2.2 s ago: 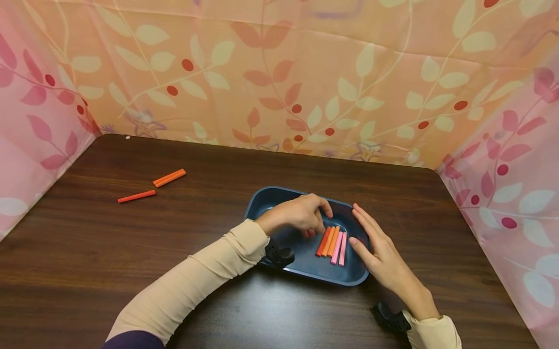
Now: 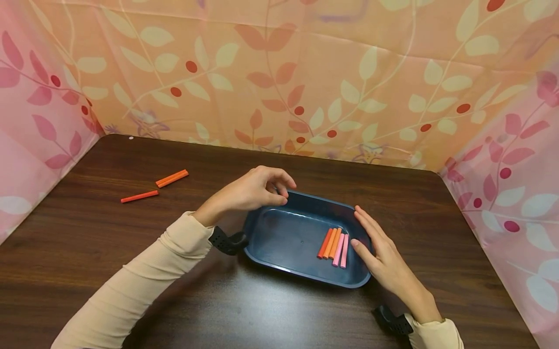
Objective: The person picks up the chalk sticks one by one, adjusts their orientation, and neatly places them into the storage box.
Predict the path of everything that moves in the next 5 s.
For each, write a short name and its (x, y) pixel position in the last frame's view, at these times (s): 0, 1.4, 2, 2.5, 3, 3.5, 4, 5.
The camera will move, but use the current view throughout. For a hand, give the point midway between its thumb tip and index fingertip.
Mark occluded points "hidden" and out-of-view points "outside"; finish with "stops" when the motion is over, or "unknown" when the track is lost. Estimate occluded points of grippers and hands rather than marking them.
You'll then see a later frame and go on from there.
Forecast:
left hand: (289, 196) (246, 196) (227, 193) (210, 193) (189, 194) (172, 195) (155, 195) (141, 198)

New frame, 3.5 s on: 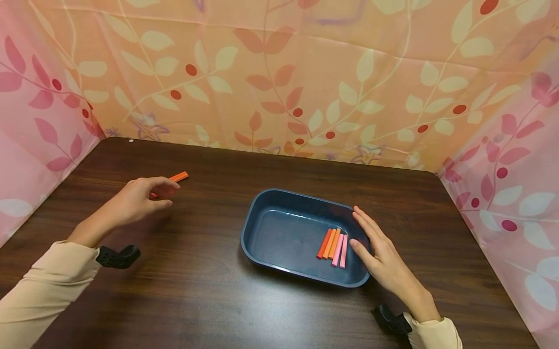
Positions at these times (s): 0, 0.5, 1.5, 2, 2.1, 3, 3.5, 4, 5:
red chalk stick: (152, 196) (152, 196) (141, 198) (144, 201) (144, 201) (163, 197) (179, 195) (196, 193) (223, 192)
left hand: (172, 197) (155, 196) (141, 199) (143, 201) (143, 200) (164, 197) (180, 194) (198, 193) (226, 190)

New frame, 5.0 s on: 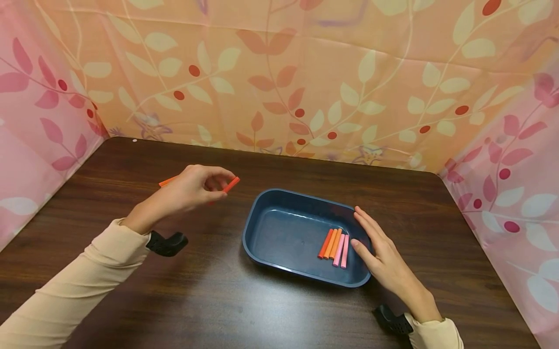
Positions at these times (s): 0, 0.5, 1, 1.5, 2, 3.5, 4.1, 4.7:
red chalk stick: (224, 191) (242, 192) (254, 197) (271, 201) (287, 208) (310, 232) (317, 237) (320, 243)
left hand: (228, 190) (244, 191) (258, 195) (276, 199) (291, 206) (316, 228) (323, 233) (323, 233)

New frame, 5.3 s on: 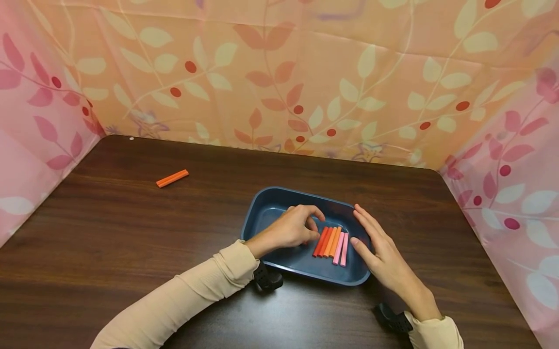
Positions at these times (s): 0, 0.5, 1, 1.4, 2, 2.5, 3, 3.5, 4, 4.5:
left hand: (321, 230) (317, 221) (302, 205) (288, 197) (270, 189) (254, 186) (241, 185) (224, 183) (212, 178) (193, 174)

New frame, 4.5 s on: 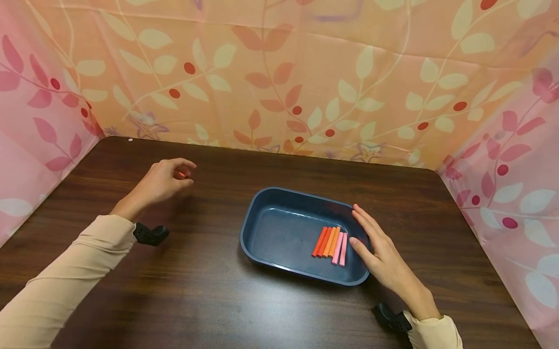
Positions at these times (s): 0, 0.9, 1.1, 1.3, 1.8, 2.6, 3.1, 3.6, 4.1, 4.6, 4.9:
orange chalk stick: (182, 176) (175, 178) (175, 178) (175, 179) (173, 186) (181, 185) (192, 183) (202, 182) (211, 184) (224, 189) (231, 192)
left hand: (192, 174) (179, 177) (179, 178) (179, 179) (177, 186) (188, 182) (198, 179) (208, 178) (219, 180) (231, 185) (238, 188)

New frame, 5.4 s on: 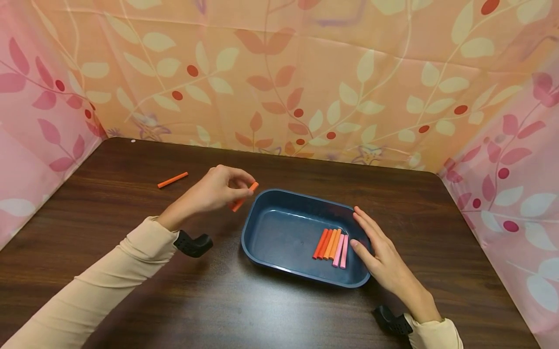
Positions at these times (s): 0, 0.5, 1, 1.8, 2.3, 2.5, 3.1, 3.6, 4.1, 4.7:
orange chalk stick: (245, 197) (261, 204) (272, 211) (290, 222) (299, 230) (303, 233) (309, 239) (312, 243) stops
left hand: (252, 192) (267, 197) (280, 204) (297, 215) (307, 223) (311, 224) (318, 231) (317, 228) (313, 225) (304, 215)

